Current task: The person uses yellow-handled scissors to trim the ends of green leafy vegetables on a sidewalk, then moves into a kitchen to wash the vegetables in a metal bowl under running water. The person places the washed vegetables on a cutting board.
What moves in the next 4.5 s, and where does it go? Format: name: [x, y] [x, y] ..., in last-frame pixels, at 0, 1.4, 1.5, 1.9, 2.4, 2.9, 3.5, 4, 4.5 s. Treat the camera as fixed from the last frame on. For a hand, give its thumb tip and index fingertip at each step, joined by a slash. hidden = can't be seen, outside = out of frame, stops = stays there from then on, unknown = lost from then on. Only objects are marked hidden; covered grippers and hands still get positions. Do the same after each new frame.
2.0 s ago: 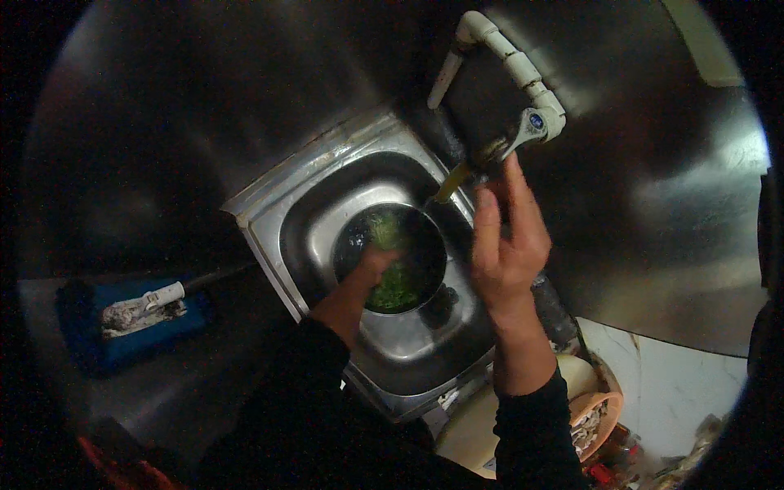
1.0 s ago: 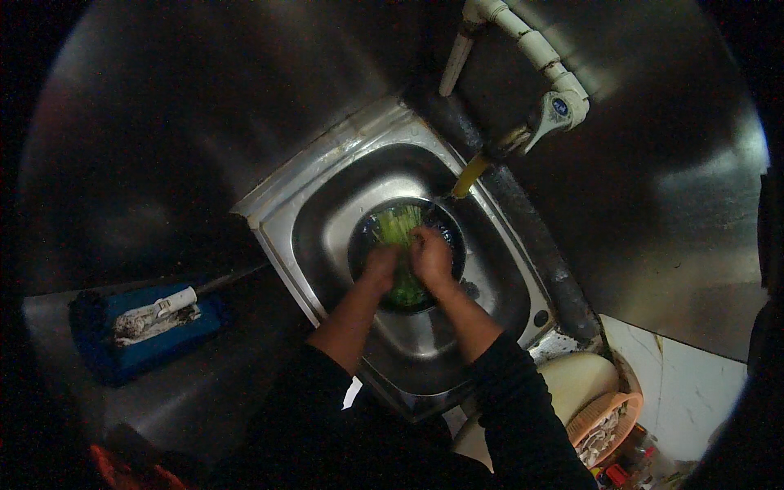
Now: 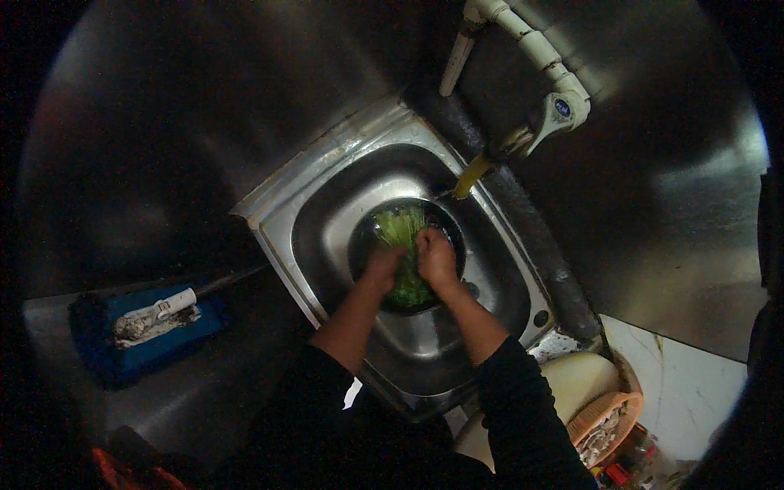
left hand: [406, 246]/[405, 239] [405, 245]/[401, 231] [399, 242]/[393, 232] [383, 214]/[393, 220] [391, 225]/[395, 229] [394, 225]/[403, 229] [394, 228]/[400, 232] [395, 224]/[402, 225] [388, 220]/[400, 222]
right hand: [420, 236]/[421, 237] [421, 248]/[433, 230] [414, 253]/[430, 240] [408, 219]/[414, 221] [393, 241]/[394, 232] [402, 226]/[405, 222] [410, 238]/[416, 231] [396, 229]/[398, 223] [405, 227]/[401, 223]

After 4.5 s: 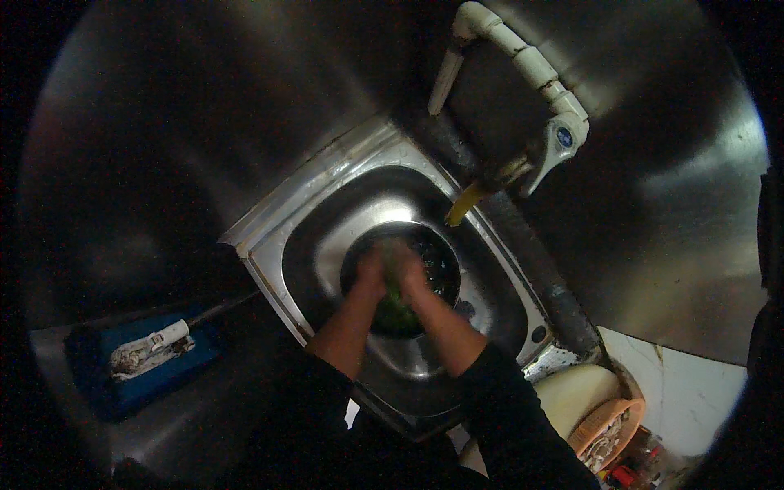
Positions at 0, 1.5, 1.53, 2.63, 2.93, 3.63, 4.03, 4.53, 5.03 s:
left hand: [379, 241]/[392, 243] [391, 258]/[398, 261] [391, 258]/[397, 262] [388, 271]/[377, 260] [399, 279]/[390, 264] [390, 275]/[385, 266] [390, 278]/[383, 269] [396, 272]/[393, 269] [389, 271]/[380, 266]
right hand: [397, 247]/[392, 243] [388, 269]/[391, 260] [389, 268]/[390, 258] [416, 263]/[422, 263] [414, 267]/[413, 268] [404, 268]/[417, 255] [406, 269]/[414, 257] [413, 270]/[414, 260] [413, 265]/[421, 256]

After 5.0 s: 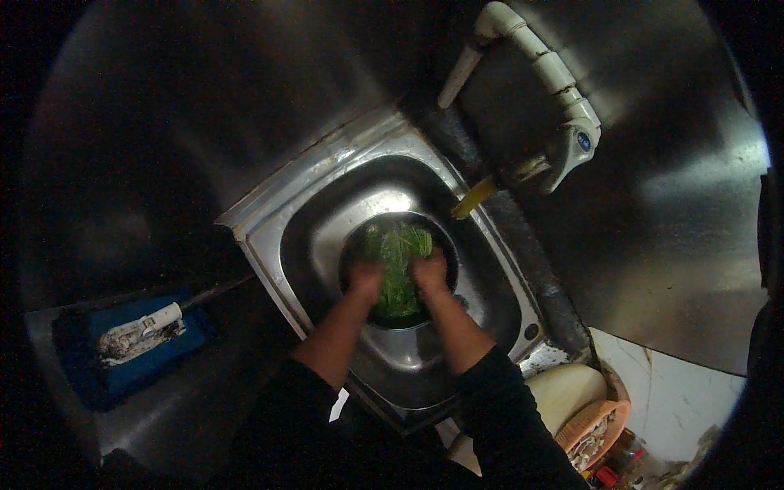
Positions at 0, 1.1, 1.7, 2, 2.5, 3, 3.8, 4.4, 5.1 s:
left hand: [384, 261]/[375, 256] [383, 243]/[390, 248] [385, 252]/[377, 253] [382, 251]/[376, 249] [372, 255]/[377, 253] [386, 260]/[382, 253] [382, 254]/[371, 249] [389, 256]/[373, 243] [381, 251]/[380, 253]
right hand: [408, 257]/[416, 248] [395, 257]/[398, 254] [406, 247]/[417, 243] [397, 253]/[415, 241] [410, 248]/[413, 253] [402, 260]/[415, 251] [411, 254]/[417, 253] [397, 265]/[410, 257] [403, 258]/[410, 252]

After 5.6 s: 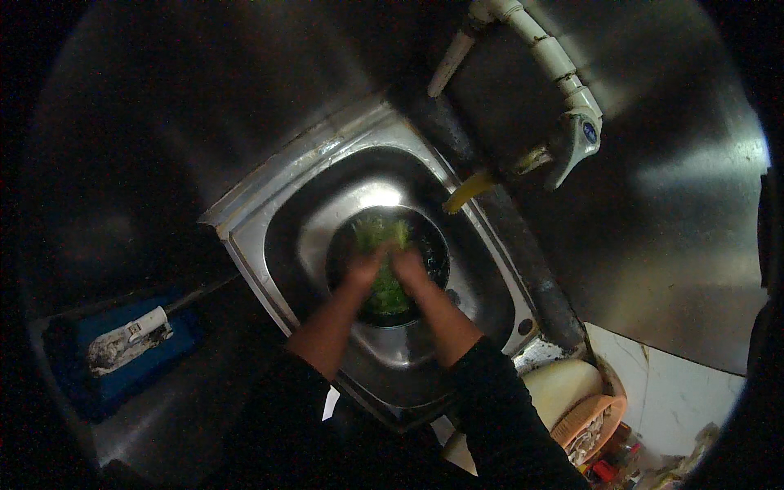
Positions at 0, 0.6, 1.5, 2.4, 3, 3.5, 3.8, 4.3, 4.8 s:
bunch of green leafy vegetables: [383, 261] [379, 259] [384, 263] [371, 255] [378, 254] [374, 236] [316, 266] [300, 308] [313, 318]
left hand: [375, 246]/[365, 241] [372, 243]/[372, 244] [375, 241]/[378, 245] [388, 246]/[381, 243] [393, 252]/[386, 239] [404, 230]/[388, 194] [338, 246]/[315, 210] [302, 297]/[290, 280] [321, 309]/[308, 284]
right hand: [390, 244]/[398, 242] [387, 251]/[393, 251] [389, 252]/[396, 251] [389, 266]/[392, 256] [393, 281]/[394, 264] [455, 337]/[462, 316] [445, 358]/[455, 333] [385, 282]/[391, 265] [374, 281]/[369, 276]

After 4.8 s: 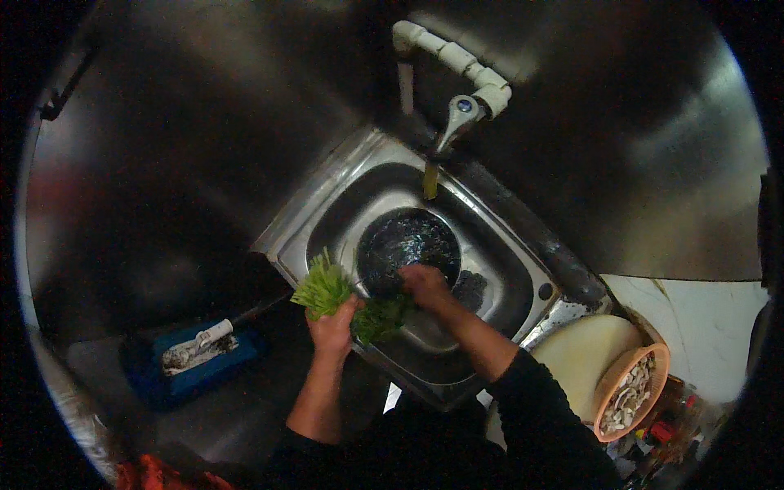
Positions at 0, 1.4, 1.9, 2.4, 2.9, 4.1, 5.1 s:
bunch of green leafy vegetables: [348, 305] [359, 312] [368, 306] [363, 306] [331, 311] [350, 319] [345, 321]
left hand: [353, 297]/[341, 280] [372, 309]/[362, 285] [377, 304]/[361, 282] [371, 310]/[354, 282] [332, 308]/[316, 283] [355, 318]/[342, 296] [351, 323]/[341, 302]
right hand: [402, 276]/[398, 273] [405, 261]/[395, 254] [376, 311]/[373, 283] [368, 319]/[366, 287] [406, 268]/[407, 249] [380, 250]/[374, 246] [376, 263]/[373, 252]

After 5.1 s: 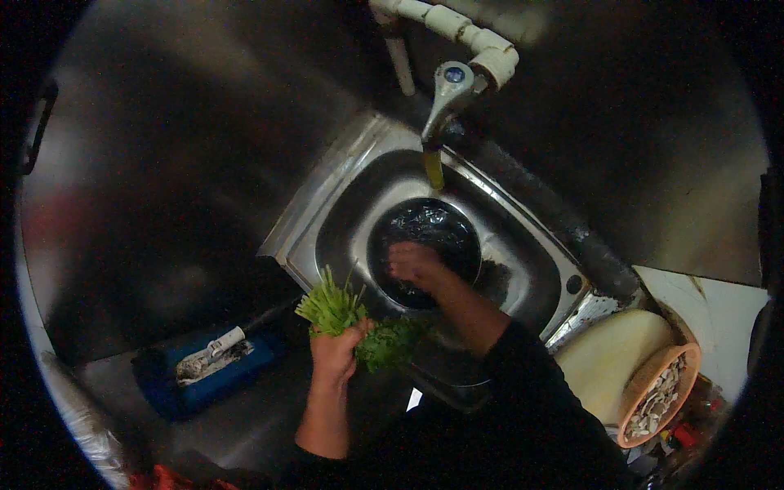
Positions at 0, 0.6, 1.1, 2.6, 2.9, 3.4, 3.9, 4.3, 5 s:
bunch of green leafy vegetables: [355, 326] [355, 331] [364, 317] [355, 321] [362, 326] [360, 327] [362, 315] [366, 311] [371, 310]
left hand: [362, 328]/[351, 305] [365, 326]/[351, 304] [373, 311]/[362, 291] [369, 318]/[360, 299] [370, 323]/[365, 307] [367, 326]/[362, 310] [371, 308]/[360, 290] [390, 306]/[374, 283] [388, 309]/[377, 287]
right hand: [390, 259]/[387, 247] [403, 286]/[406, 284] [391, 298]/[390, 289] [377, 316]/[376, 307] [418, 256]/[435, 243] [383, 248]/[382, 252] [397, 252]/[389, 272] [398, 273]/[377, 287] [416, 278]/[386, 278]

